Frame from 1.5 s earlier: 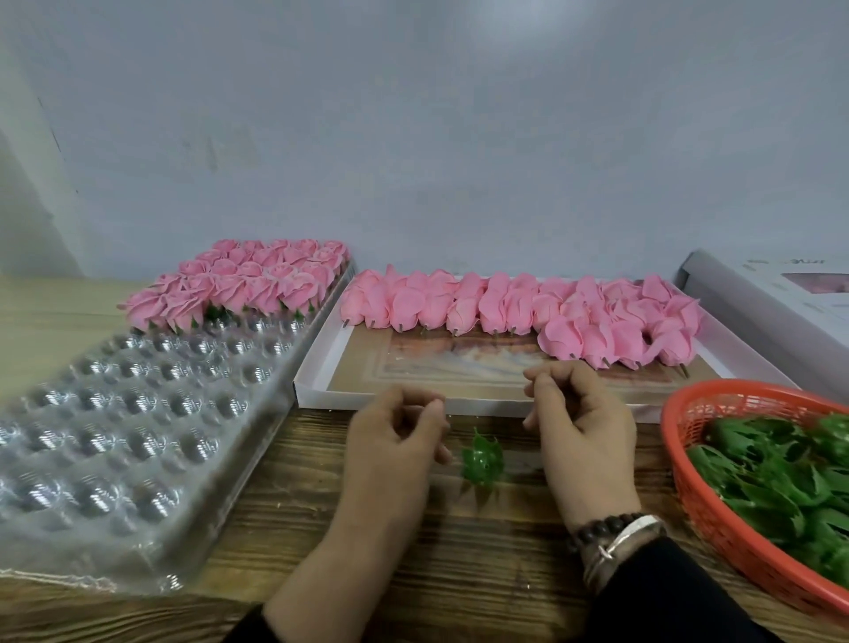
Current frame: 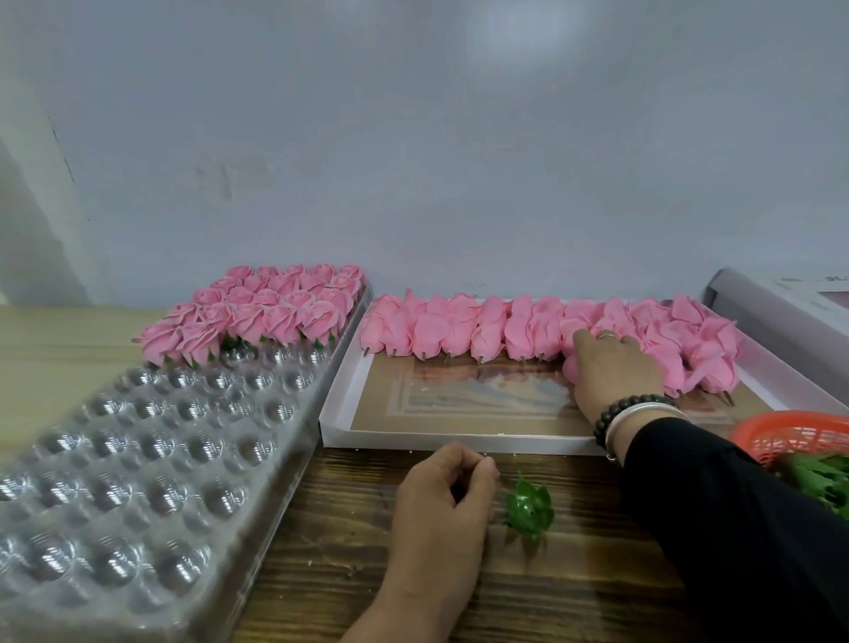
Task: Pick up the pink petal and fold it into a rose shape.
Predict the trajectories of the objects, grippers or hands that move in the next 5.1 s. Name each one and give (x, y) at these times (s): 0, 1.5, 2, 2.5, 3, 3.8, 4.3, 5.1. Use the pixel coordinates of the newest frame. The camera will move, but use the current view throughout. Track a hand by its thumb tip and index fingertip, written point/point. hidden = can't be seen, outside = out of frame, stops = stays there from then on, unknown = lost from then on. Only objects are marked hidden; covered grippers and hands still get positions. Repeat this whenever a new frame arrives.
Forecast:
pink foam rose: (572, 366) (437, 452) (441, 468) (424, 449) (481, 478) (407, 450) (443, 462) (473, 485)
left hand: (494, 454)/(496, 491) (487, 437)/(509, 431) (477, 425)/(498, 419) (506, 451)/(467, 456) (519, 505)/(474, 366) (483, 423)/(471, 425) (488, 457)/(509, 452) (509, 502)/(449, 363)
right hand: (587, 359)/(582, 336) (434, 497)/(461, 451) (434, 535)/(450, 456) (480, 462)/(478, 429) (465, 476)/(461, 462) (444, 497)/(467, 444) (438, 498)/(438, 474) (455, 504)/(437, 475)

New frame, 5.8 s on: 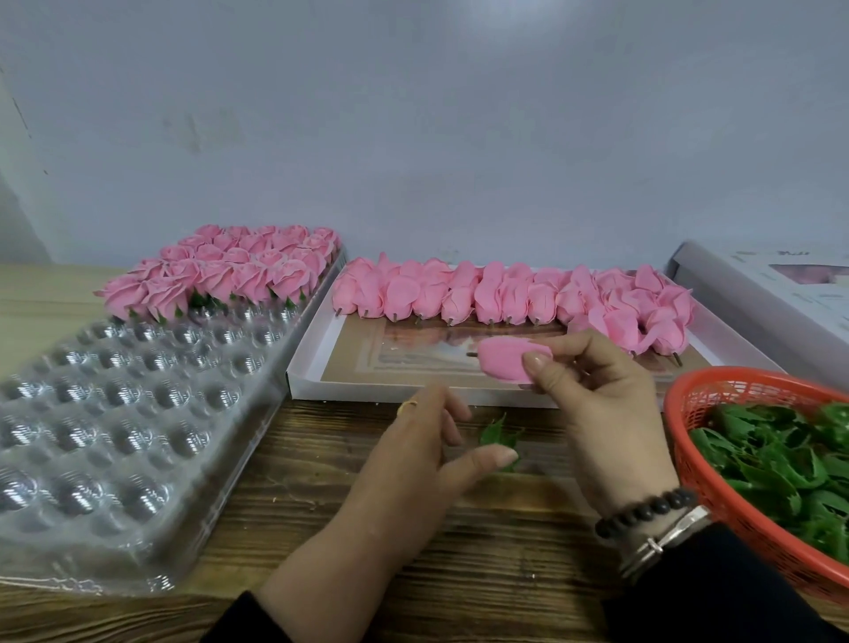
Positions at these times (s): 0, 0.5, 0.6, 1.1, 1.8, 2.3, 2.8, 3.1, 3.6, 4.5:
pink foam rose: (512, 359) (506, 369) (509, 365) (475, 366) (457, 386) (456, 391) (438, 428) (422, 411) (379, 396) (390, 392)
green plastic calyx: (499, 440) (490, 445) (466, 424) (412, 383) (422, 386) (432, 398) (429, 404) (427, 408) (423, 415) (427, 420)
left hand: (514, 450)/(482, 417) (517, 459)/(513, 422) (494, 441)/(485, 419) (445, 403)/(433, 351) (458, 415)/(450, 346) (451, 430)/(456, 331) (461, 433)/(462, 417) (475, 416)/(469, 435) (429, 361)/(453, 352) (446, 377)/(463, 398)
right hand: (517, 357)/(527, 350) (513, 368)/(520, 362) (516, 365)/(524, 362) (491, 371)/(490, 356) (454, 386)/(458, 382) (461, 395)/(454, 395) (419, 424)/(421, 422) (418, 399)/(404, 389) (402, 437)/(419, 399) (399, 445)/(408, 426)

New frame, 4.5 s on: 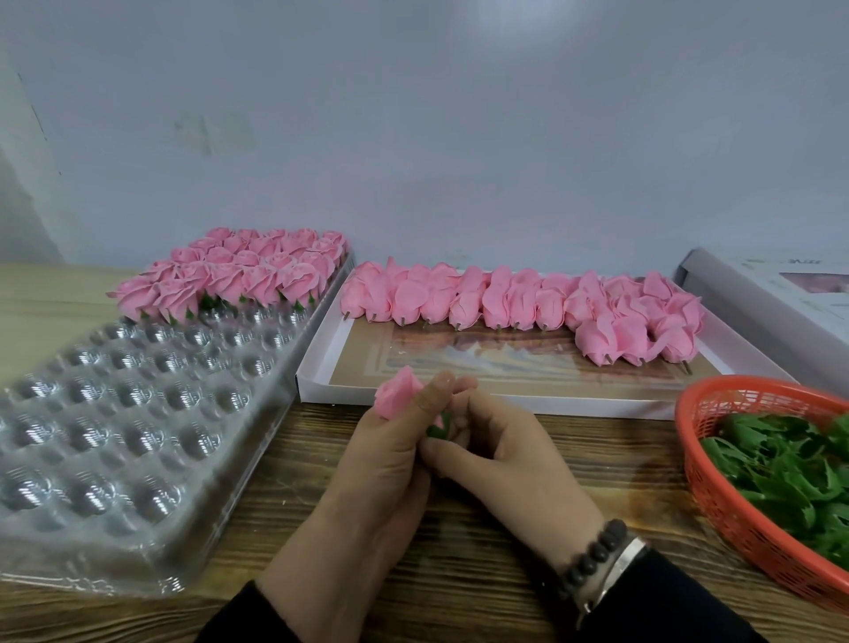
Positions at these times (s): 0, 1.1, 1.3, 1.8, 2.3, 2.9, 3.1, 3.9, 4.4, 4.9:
pink foam rose: (401, 396) (451, 425) (445, 433) (474, 443) (472, 433) (450, 419) (456, 443) (458, 426) stops
left hand: (458, 382)/(474, 404) (487, 445)/(473, 413) (477, 449)/(478, 431) (520, 462)/(532, 449) (501, 447)/(525, 449) (494, 424)/(505, 432) (486, 426)/(506, 436) (497, 425)/(506, 445) (501, 433)/(522, 406) (494, 421)/(517, 440)
right hand: (409, 450)/(419, 431) (439, 431)/(440, 425) (432, 442)/(428, 440) (474, 359)/(442, 360) (411, 444)/(402, 415) (429, 432)/(423, 371) (451, 383)/(408, 393) (408, 473)/(412, 376) (429, 391)/(405, 408) (407, 459)/(412, 384)

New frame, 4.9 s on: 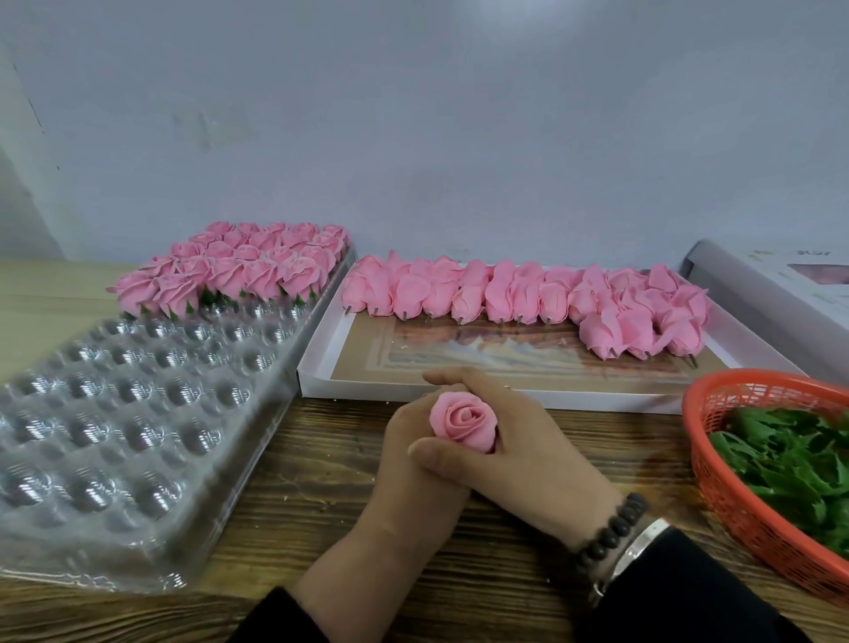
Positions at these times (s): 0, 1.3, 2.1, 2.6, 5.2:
pink foam rose: (463, 422) (463, 418) (460, 423) (486, 421) (461, 417)
left hand: (498, 415)/(522, 435) (504, 421)/(518, 433) (504, 420)/(515, 428) (495, 420)/(521, 392) (509, 415)/(520, 420)
right hand: (410, 455)/(414, 379) (418, 445)/(416, 362) (411, 460)/(433, 336) (430, 388)/(401, 379) (419, 439)/(418, 354)

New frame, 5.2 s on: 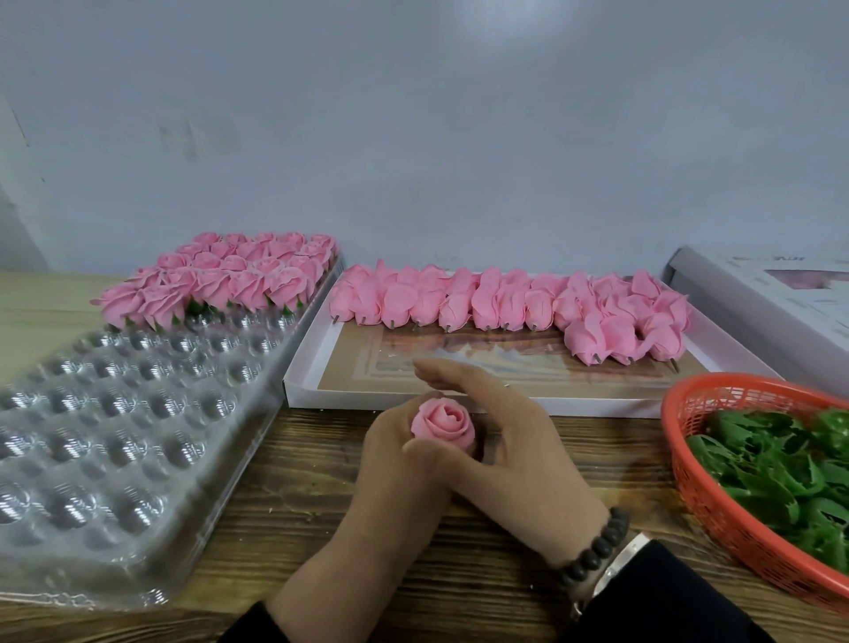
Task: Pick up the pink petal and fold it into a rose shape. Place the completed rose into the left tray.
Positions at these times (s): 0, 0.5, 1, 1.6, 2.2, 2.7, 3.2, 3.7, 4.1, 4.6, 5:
pink foam rose: (443, 426) (422, 415) (405, 406) (421, 428) (433, 429) (449, 413) (456, 409) (444, 411) (248, 213) (191, 274) (198, 298)
left hand: (491, 422)/(502, 427) (487, 439)/(510, 442) (462, 415)/(476, 422) (453, 440)/(467, 424) (462, 445)/(469, 405) (472, 445)/(458, 374) (455, 437)/(462, 387) (472, 422)/(454, 404) (292, 217)/(255, 200) (215, 276)/(188, 271) (216, 298)/(189, 297)
right hand: (399, 449)/(399, 364) (412, 417)/(380, 425) (433, 419)/(417, 372) (406, 439)/(386, 400) (417, 444)/(410, 423) (445, 428)/(435, 393) (430, 420)/(448, 400) (472, 380)/(457, 364) (471, 384)/(459, 370) (458, 395)/(453, 359) (452, 407)/(447, 368)

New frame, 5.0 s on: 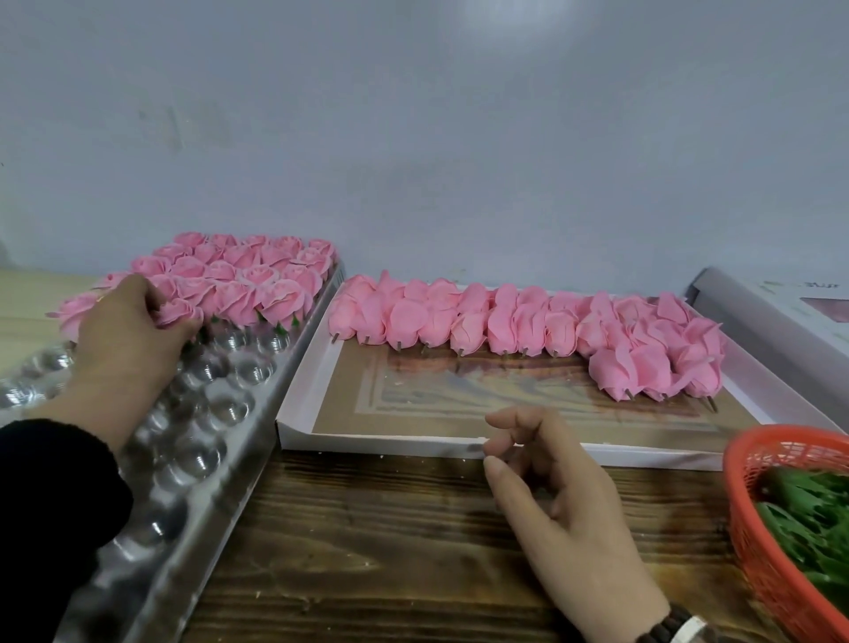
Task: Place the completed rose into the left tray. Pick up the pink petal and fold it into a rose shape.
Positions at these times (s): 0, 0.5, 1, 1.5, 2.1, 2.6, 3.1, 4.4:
pink foam rose: (176, 314) (186, 321) (182, 317) (178, 337) stops
pink foam rose: (613, 371) (613, 371) (613, 371) (613, 371) (613, 371) (613, 371) hidden (465, 461)
left hand: (199, 313)/(166, 312) (201, 324)/(172, 323) (191, 328)/(154, 309) (396, 387)/(403, 386) (503, 470)/(517, 500) (501, 477)/(507, 520) (506, 479)/(510, 524) (551, 493)/(563, 467)
right hand: (483, 470)/(479, 423) (477, 475)/(471, 435) (480, 474)/(472, 439) (478, 467)/(484, 445) (483, 459)/(472, 453) (562, 383)/(558, 382) (589, 380)/(599, 351) (518, 525)/(481, 478)

